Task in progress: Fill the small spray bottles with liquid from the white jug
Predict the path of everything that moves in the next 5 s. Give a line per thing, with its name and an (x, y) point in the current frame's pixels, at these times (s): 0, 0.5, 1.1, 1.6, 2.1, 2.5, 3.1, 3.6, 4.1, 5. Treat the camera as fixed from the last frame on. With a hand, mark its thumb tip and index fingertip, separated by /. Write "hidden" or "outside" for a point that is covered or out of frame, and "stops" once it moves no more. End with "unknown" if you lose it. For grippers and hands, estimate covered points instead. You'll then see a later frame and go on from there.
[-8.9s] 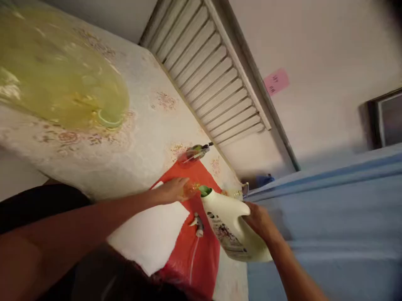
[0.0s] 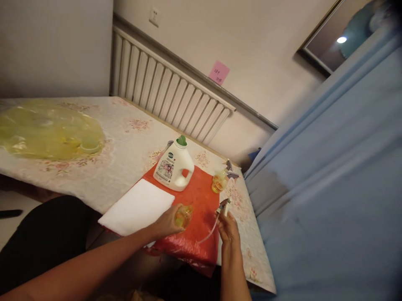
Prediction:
gray and cream spray head with tube: (224, 206) (234, 200) (196, 203) (192, 209) (189, 211) (188, 208) (190, 206) stops
right hand: (220, 211)/(222, 210) (227, 198)/(231, 195) (193, 204)/(196, 198) (190, 213)/(190, 205) (187, 214)/(189, 209) (184, 212)/(187, 209) (185, 208)/(186, 208) (187, 212)/(186, 209) (184, 212)/(188, 211) (186, 213)/(186, 208)

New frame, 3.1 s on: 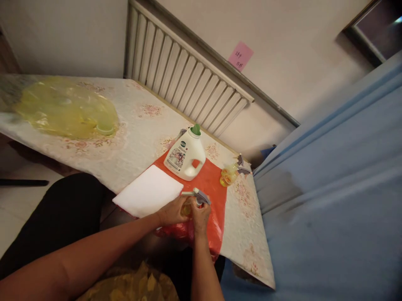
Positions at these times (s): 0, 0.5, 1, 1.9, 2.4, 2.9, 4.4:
left hand: (190, 218)/(194, 197) (189, 219)/(193, 196) (190, 219)/(192, 199) (190, 218)/(193, 199) (192, 214)/(191, 207) (188, 219)/(193, 198) (189, 218)/(194, 197)

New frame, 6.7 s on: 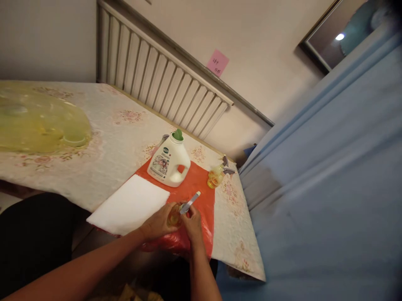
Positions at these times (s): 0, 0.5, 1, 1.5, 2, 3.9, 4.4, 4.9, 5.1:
small yellow spray bottle: (175, 215) (176, 215) (174, 217) (176, 216) (206, 206) (203, 172) stops
gray and cream spray head with tube: (190, 203) (190, 203) (190, 203) (197, 202) (226, 197) (212, 160) stops
left hand: (178, 226)/(181, 204) (174, 225)/(176, 199) (161, 207)/(166, 195) (156, 203)/(158, 193) (156, 203)/(157, 193) (152, 205)/(157, 195) unknown
right hand: (181, 211)/(180, 204) (171, 218)/(181, 207) (171, 215)/(180, 207) (178, 213)/(186, 206) (209, 200)/(215, 199) (201, 168)/(208, 168) (203, 163)/(208, 165) (202, 166)/(209, 168) (202, 171)/(208, 170)

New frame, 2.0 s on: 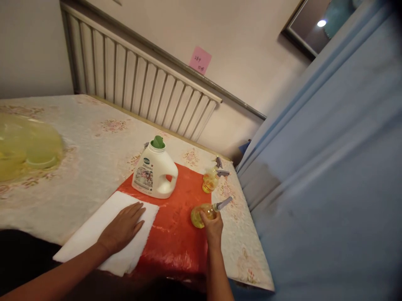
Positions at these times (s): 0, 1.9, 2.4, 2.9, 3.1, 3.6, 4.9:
small yellow spray bottle: (201, 216) (197, 177) (197, 172) stops
gray and cream spray head with tube: (222, 204) (204, 164) stops
right hand: (202, 210)/(209, 208) (193, 174)/(201, 173) (196, 168)/(201, 169) (194, 171)/(203, 172) (194, 176)/(201, 175) (181, 188)/(182, 185) (132, 228)/(128, 220)

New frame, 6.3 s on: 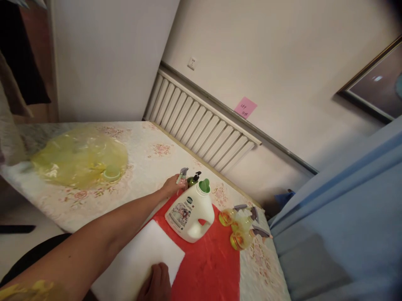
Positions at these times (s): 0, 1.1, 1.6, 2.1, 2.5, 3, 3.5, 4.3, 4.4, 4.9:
small pink spray bottle: (180, 183) (156, 244) (154, 263) (167, 290) (170, 289) (169, 288) (173, 288) (175, 288) stops
left hand: (185, 185)/(184, 180) (155, 243)/(156, 229) (154, 266)/(156, 248) outside/(181, 280) outside/(184, 275) outside/(178, 275) (177, 294)/(182, 276) (176, 298)/(181, 268) (176, 298)/(182, 271) (173, 298)/(185, 271)

